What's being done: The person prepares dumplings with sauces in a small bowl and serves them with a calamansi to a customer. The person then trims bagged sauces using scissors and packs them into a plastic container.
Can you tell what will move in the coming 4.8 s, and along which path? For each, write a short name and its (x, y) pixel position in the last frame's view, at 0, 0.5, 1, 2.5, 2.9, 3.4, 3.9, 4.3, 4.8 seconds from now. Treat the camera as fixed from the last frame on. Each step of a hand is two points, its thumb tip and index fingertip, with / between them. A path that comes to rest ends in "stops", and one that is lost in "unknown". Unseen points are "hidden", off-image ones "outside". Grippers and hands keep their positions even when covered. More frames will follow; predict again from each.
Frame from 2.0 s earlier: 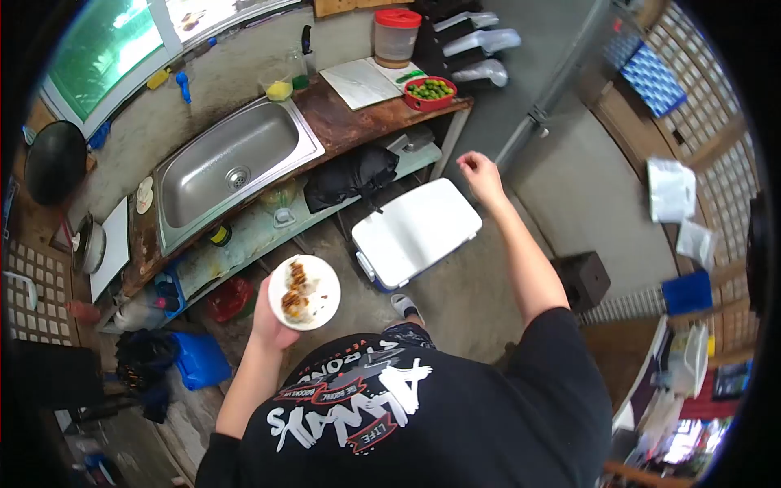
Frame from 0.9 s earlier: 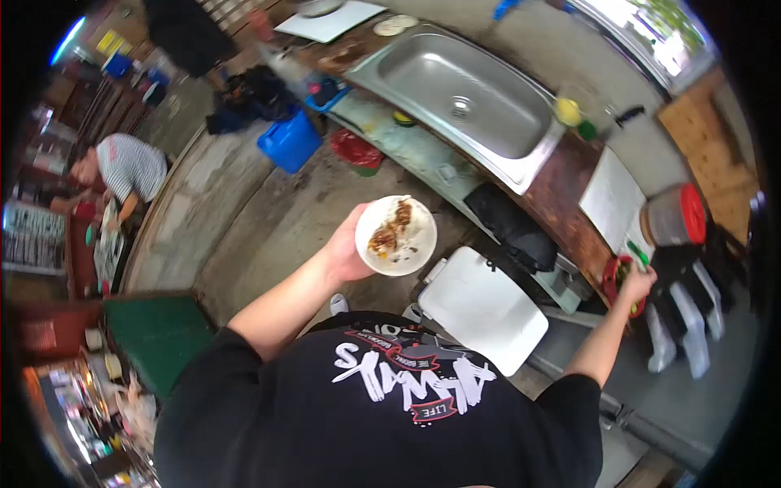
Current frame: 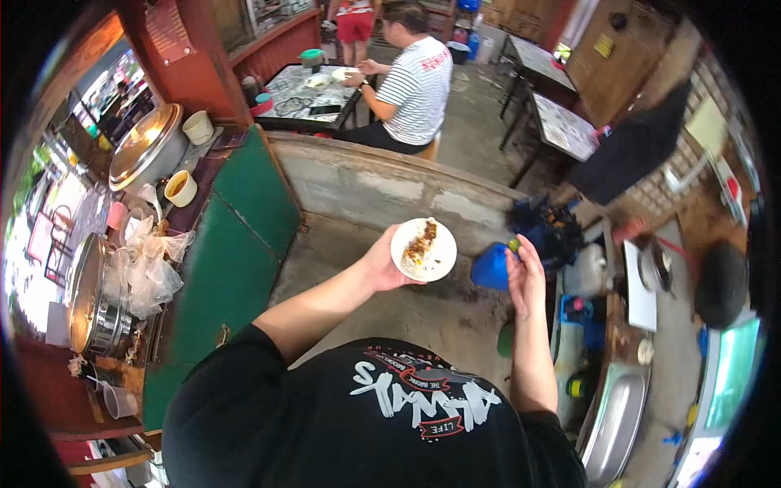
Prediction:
small white bowl of dumplings: (423, 249) (377, 201) (343, 139) (363, 109) (375, 91) stops
small green calamansi: (514, 245) (477, 196) (390, 107) (386, 105) hidden hidden hidden hidden hidden
cream cup of orange sauce with spoon: (181, 188) (181, 188) (181, 188) (181, 188) (181, 188) (181, 188) (181, 188) (181, 188) (145, 250)
left hand: (405, 224)/(435, 232) (378, 200)/(400, 190) (327, 105)/(341, 100) (343, 72)/(356, 69) (342, 79)/(359, 85) (345, 163)/(352, 171) (273, 393)/(276, 398) (233, 385)/(241, 384) (160, 326)/(162, 324)
right hand: (523, 248)/(520, 238) (491, 196)/(480, 188) (398, 106)/(394, 105) (389, 105)/(390, 102) (395, 103)/(396, 103) (390, 167)/(386, 168) (250, 171)/(247, 171) (166, 258)/(164, 258) (172, 257)/(144, 233)

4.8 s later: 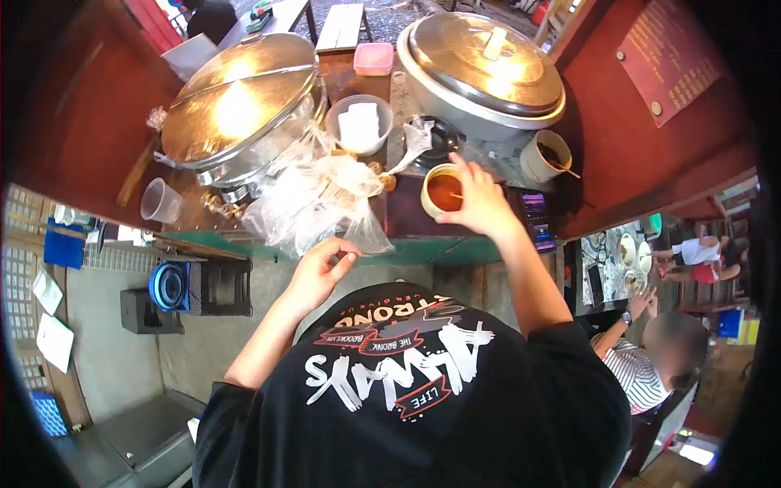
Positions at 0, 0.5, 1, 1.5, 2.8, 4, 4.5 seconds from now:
cream cup of orange sauce with spoon: (445, 192) (451, 189) (491, 161) (504, 145) stops
left hand: (352, 258)/(355, 256) (357, 230)/(360, 228) (348, 229)/(353, 228) (365, 227)/(369, 225) (307, 208)/(314, 205) (322, 178)/(324, 182) (309, 198)/(313, 201)
right hand: (444, 219)/(458, 154) (450, 210)/(458, 156) (486, 173)/(503, 136) (501, 190)/(514, 178) (460, 278)/(474, 279) (637, 36)/(642, 38) (621, 28)/(624, 27)

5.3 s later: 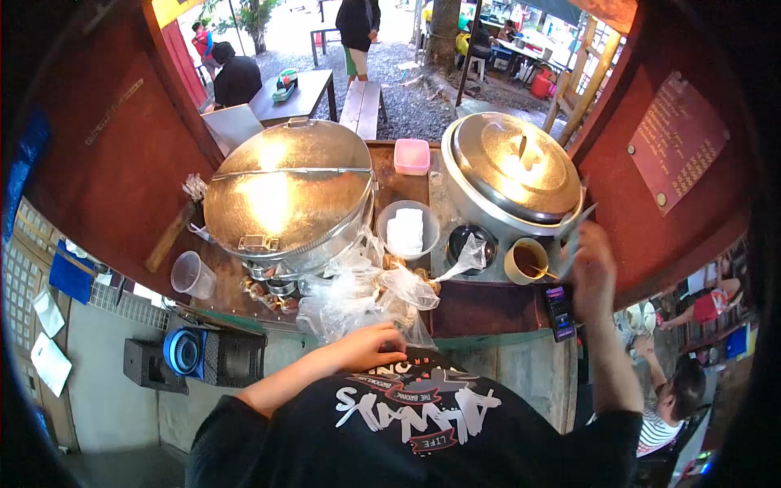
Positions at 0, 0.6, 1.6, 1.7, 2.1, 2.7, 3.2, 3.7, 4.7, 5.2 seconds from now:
scissors with light blue handles: (574, 242) (444, 361) (526, 336) (518, 334) (497, 336) (492, 322) (499, 330) (506, 334) (489, 316) (494, 324)
small knotted bag of sauce: (432, 288) (432, 288) (509, 301) (512, 303) (502, 303) stops
small knotted bag of sauce: hidden hidden hidden (430, 276) (430, 276) (430, 276) (424, 275) (494, 294) stops
left hand: (404, 359)/(405, 348) (438, 365)/(444, 358) (497, 299)/(488, 292) (499, 303)/(493, 296) (481, 304)/(475, 301) (488, 308)/(482, 308) (413, 281)/(405, 272) (480, 292)/(474, 288) (479, 302)/(478, 294) (465, 301)/(451, 294)
right hand: (573, 255)/(572, 248) (428, 376)/(428, 368) (521, 353)/(517, 354) (516, 350)/(512, 351) (498, 342)/(490, 355) (489, 331)/(487, 341) (497, 342)/(495, 350) (504, 346)/(499, 353) (490, 319)/(483, 337) (494, 333)/(492, 346)

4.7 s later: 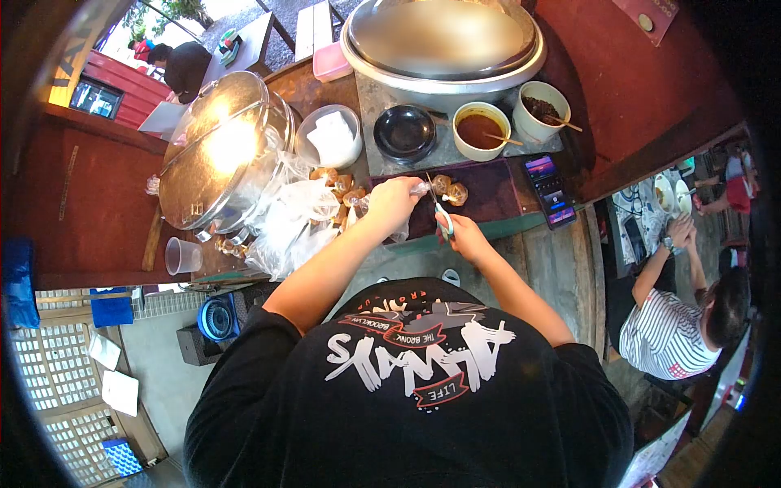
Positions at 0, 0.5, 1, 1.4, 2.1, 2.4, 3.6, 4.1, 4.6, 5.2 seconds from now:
scissors with light blue handles: (439, 209) (443, 219) (453, 218) (454, 231) (431, 222) (426, 211) (456, 224) (439, 244) (424, 229) (426, 235)
small knotted bag of sauce: hidden hidden hidden hidden hidden hidden (379, 211) (424, 204) stops
left hand: (423, 195)/(421, 184) (393, 199)/(377, 194) (361, 198)/(353, 193) (408, 199)/(402, 190) (398, 196)/(388, 195) (399, 200)/(396, 195) (371, 218)/(363, 212) (409, 213)/(399, 202) (411, 212)/(399, 211) (332, 224)/(323, 200)
right hand: (437, 214)/(440, 236) (442, 230)/(449, 246) (451, 231)/(456, 245) (453, 245)/(456, 258) (430, 229)/(439, 245) (425, 216)/(433, 233) (453, 235)/(461, 248) (443, 255)/(447, 270) (422, 238)/(434, 253) (427, 250)/(435, 263)

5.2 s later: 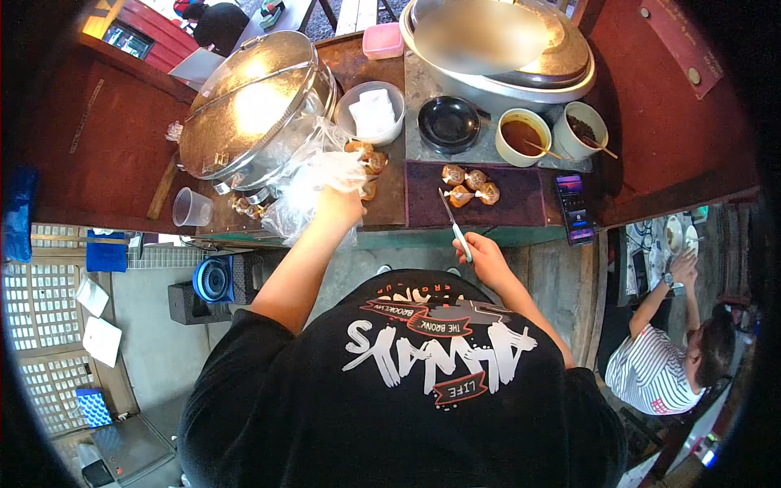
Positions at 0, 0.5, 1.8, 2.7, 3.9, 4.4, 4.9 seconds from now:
scissors with light blue handles: (455, 227) (458, 227) (440, 226) (452, 221) (434, 196) (434, 197) (457, 209)
left hand: (360, 199)/(355, 173) (421, 192)/(409, 183) (358, 163)/(356, 149) (413, 172)/(400, 169) (418, 180)/(410, 179) (409, 183)/(407, 178) (330, 196)/(334, 188)
right hand: (454, 241)/(459, 256) (456, 238)/(458, 252) (440, 240)/(447, 252) (451, 233)/(453, 249) (432, 201)/(438, 219) (430, 204)/(436, 219) (454, 218)/(456, 231)

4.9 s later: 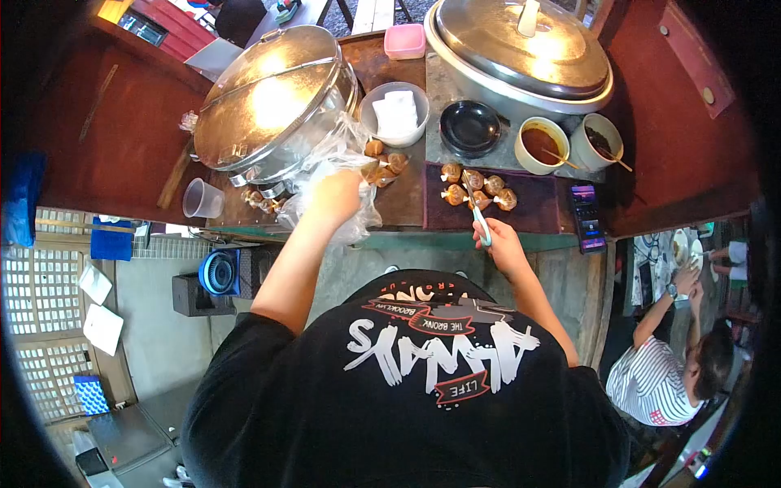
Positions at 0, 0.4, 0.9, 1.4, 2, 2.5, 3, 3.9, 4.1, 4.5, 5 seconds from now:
scissors with light blue handles: (477, 213) (466, 217) (480, 225) (442, 242) (434, 225) (433, 217) (443, 218) (453, 215) (449, 216) (441, 203) (437, 196)
small knotted bag of sauce: hidden hidden (444, 219) (443, 208) (439, 205) (436, 202) (435, 203) (435, 203) (435, 203) (435, 203) hidden
small knotted bag of sauce: (373, 148) (373, 148) (373, 148) (373, 148) (373, 148) (373, 148) (373, 147) (416, 168) (424, 172) (430, 176) (430, 178)
left hand: (349, 194)/(353, 186) (352, 188)/(349, 183) (427, 210)/(425, 203) (422, 206)/(416, 195) (421, 201)/(416, 195) (412, 201)/(419, 198) (368, 170)/(369, 160) (390, 162)/(390, 153) (410, 164)/(409, 155) (424, 173)/(419, 166) (423, 172)/(415, 166)
right hand: (474, 222)/(474, 236) (461, 227)/(463, 239) (476, 237)/(478, 250) (442, 253)/(442, 271) (428, 231)/(429, 244) (430, 223)/(430, 240) (440, 231)/(436, 242) (453, 226)/(446, 242) (455, 226)/(446, 243) (449, 205)/(438, 227) (449, 195)/(437, 221)

